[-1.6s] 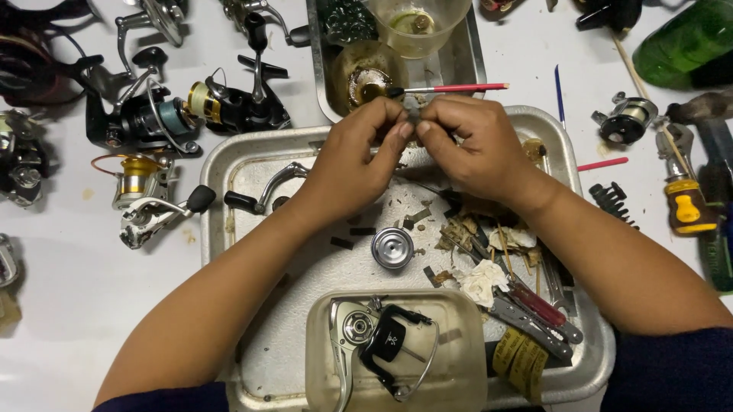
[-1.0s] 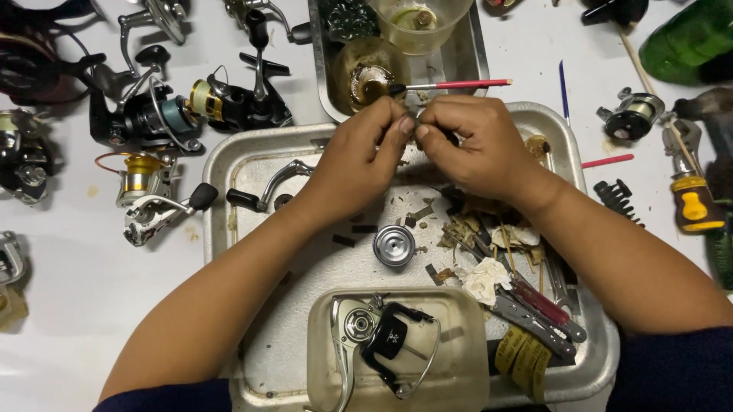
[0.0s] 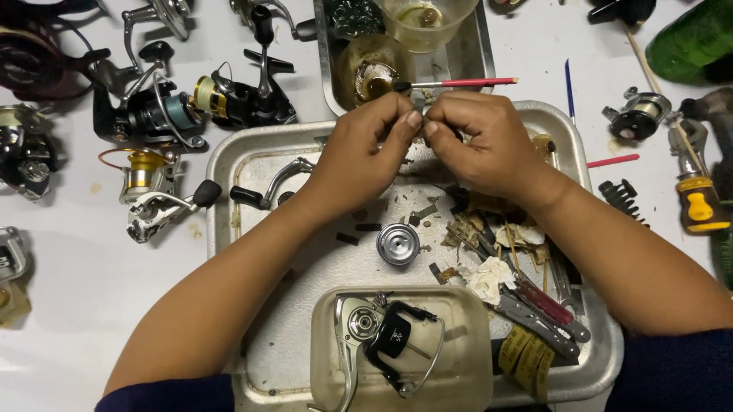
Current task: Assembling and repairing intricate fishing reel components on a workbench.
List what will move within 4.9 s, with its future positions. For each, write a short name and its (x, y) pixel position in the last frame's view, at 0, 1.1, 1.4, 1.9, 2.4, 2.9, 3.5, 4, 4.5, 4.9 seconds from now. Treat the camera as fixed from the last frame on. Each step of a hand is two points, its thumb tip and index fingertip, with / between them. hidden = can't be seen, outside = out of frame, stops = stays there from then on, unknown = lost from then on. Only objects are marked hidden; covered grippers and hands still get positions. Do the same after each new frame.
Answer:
small round metal washer: (423, 113) (447, 76) (439, 84) (438, 87) (439, 89) (426, 110) (427, 124) (424, 123) (422, 124) (429, 113)
small dark sandpaper piece: hidden (409, 92) (410, 95) (414, 97) (413, 97) (418, 106) (419, 122) (417, 122) (415, 122) (400, 113)
left hand: (415, 116)/(415, 132) (405, 108)/(406, 96) (406, 108)/(409, 98) (411, 111)/(411, 100) (410, 112)/(410, 102) (417, 118)/(417, 108) (414, 121)/(408, 138) (412, 120)/(406, 138) (408, 125)/(413, 128) (396, 115)/(395, 129)
right hand: (422, 120)/(434, 145) (455, 79)/(440, 95) (448, 89)/(431, 100) (449, 90)/(429, 102) (449, 90)/(430, 104) (429, 114)/(431, 130) (448, 102)/(434, 126) (438, 108)/(432, 128) (426, 120)/(426, 134) (442, 108)/(443, 121)

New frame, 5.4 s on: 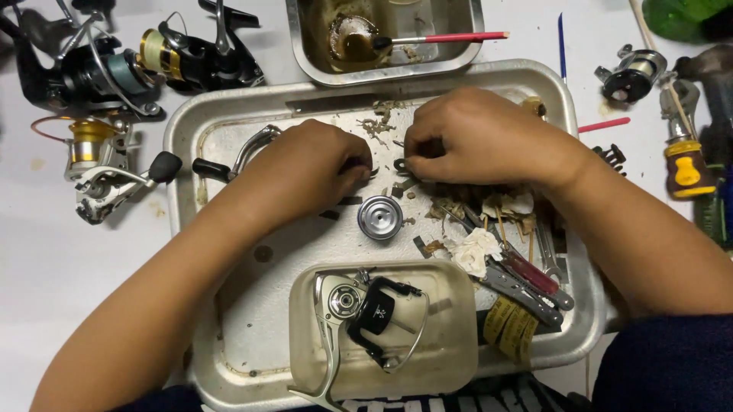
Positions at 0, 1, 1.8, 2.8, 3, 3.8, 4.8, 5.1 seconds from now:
small round metal washer: (401, 165) (399, 137) (397, 137) (387, 155) stops
red-handled screwdriver: (507, 256) (507, 256) (523, 207) (552, 91) (521, 129) (479, 101) (479, 118) (480, 120)
left hand: (362, 173)/(361, 179) (397, 137)/(405, 126) (394, 151)/(404, 126) (386, 169)/(392, 151) (382, 170)/(386, 142) (382, 165)/(384, 151) (371, 162)/(373, 165) (371, 162)/(373, 165)
right hand: (408, 162)/(420, 163) (471, 172)/(488, 181) (468, 154)/(440, 144) (439, 115)/(430, 106) (424, 126)/(425, 118) (405, 141)/(416, 135) (420, 146)/(429, 148) (415, 149)/(429, 153)

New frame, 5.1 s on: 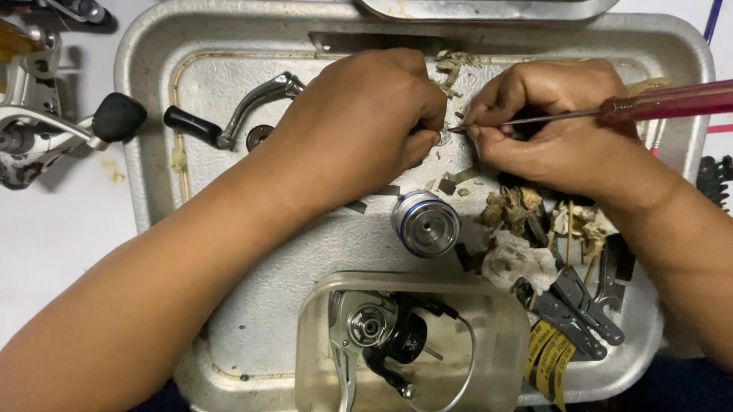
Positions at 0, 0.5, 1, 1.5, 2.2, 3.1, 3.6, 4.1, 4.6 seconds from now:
left hand: (419, 137)/(422, 142) (427, 140)/(423, 131) (429, 137)/(421, 131) (428, 138)/(420, 129) (428, 139)/(420, 128) (431, 139)/(423, 126) (425, 134)/(430, 138) stops
right hand: (482, 128)/(503, 138) (482, 124)/(504, 135) (472, 127)/(494, 134) (481, 128)/(483, 152) (479, 125)/(496, 129) (481, 126)/(503, 130) (478, 128)/(508, 139) (482, 125)/(501, 134) (482, 127)/(507, 133)

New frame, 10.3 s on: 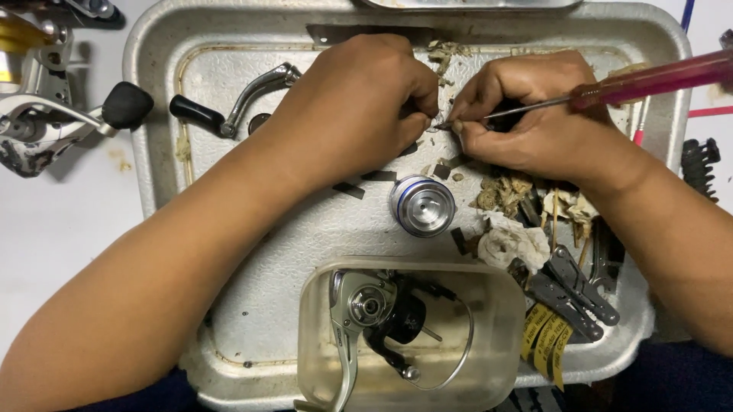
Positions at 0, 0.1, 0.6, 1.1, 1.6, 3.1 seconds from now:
left hand: (414, 118)/(420, 122) (414, 118)/(421, 121) (412, 118)/(421, 121) (410, 119)/(419, 123) (413, 120)/(422, 121) (423, 122)/(439, 115)

